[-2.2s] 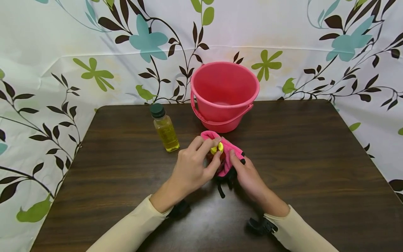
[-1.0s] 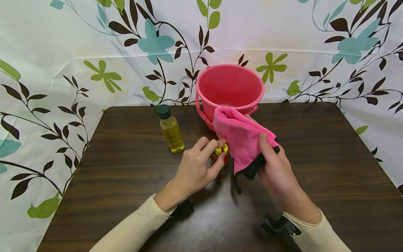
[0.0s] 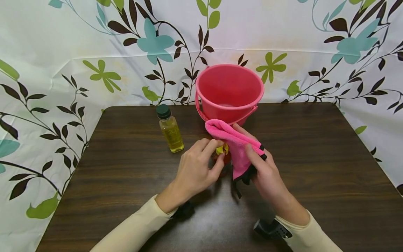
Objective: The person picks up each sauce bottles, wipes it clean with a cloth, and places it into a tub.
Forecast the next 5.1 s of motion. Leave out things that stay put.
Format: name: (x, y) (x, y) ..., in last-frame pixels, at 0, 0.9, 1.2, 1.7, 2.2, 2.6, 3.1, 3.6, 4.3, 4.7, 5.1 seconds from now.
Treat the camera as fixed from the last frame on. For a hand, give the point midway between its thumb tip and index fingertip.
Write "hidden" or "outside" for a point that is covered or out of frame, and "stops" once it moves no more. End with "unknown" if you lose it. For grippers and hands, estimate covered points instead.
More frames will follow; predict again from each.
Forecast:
pink cloth with black trim: (239, 147) (231, 153) (232, 154) (231, 157) (233, 154) (234, 146) (240, 138) (242, 143) (243, 143) (239, 146) (232, 147)
right hand: (233, 135) (219, 153) (221, 154) (222, 154) (222, 146) (227, 137) (241, 127) (242, 128) (241, 128) (232, 134) (225, 137)

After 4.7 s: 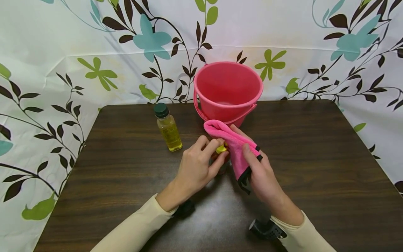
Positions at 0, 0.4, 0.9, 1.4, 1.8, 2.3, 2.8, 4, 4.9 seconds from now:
pink cloth with black trim: (237, 147) (230, 147) (229, 149) (232, 155) (232, 158) (232, 157) (232, 151) (240, 146) (240, 148)
right hand: (231, 135) (223, 137) (218, 138) (223, 154) (222, 154) (223, 154) (221, 139) (235, 129) (234, 134)

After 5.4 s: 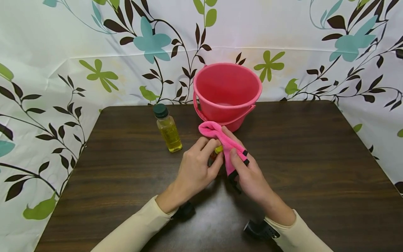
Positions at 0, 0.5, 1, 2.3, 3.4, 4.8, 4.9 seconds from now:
pink cloth with black trim: (229, 146) (229, 150) (231, 154) (232, 154) (239, 137) (229, 144) (228, 144)
right hand: (219, 139) (219, 151) (222, 153) (222, 147) (239, 121) (221, 135) (220, 134)

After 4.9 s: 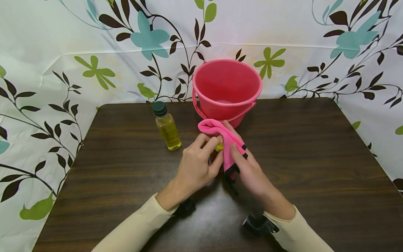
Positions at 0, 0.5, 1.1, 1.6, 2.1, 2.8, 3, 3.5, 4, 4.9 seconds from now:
pink cloth with black trim: (229, 143) (227, 143) (231, 151) (232, 157) (232, 156) (233, 148) (235, 144) (240, 145) (239, 145) (235, 145)
right hand: (221, 133) (215, 135) (220, 147) (222, 155) (223, 153) (224, 135) (229, 132) (236, 130) (235, 132) (226, 134)

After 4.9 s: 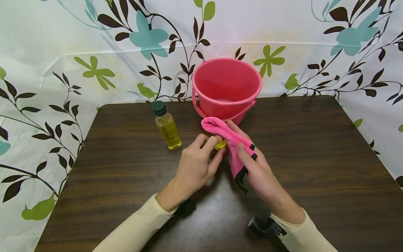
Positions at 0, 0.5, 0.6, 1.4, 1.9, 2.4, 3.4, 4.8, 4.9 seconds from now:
pink cloth with black trim: (234, 144) (227, 144) (227, 144) (230, 156) (231, 156) (232, 150) (238, 139) (248, 143) (244, 143)
right hand: (225, 133) (216, 135) (216, 136) (222, 149) (222, 148) (221, 138) (237, 124) (246, 123) (244, 123)

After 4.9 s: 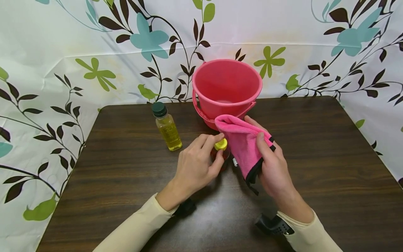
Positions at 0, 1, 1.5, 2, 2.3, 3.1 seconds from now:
pink cloth with black trim: (244, 143) (229, 147) (231, 154) (231, 156) (232, 154) (237, 142)
right hand: (244, 124) (218, 137) (222, 146) (221, 146) (223, 142) (233, 126)

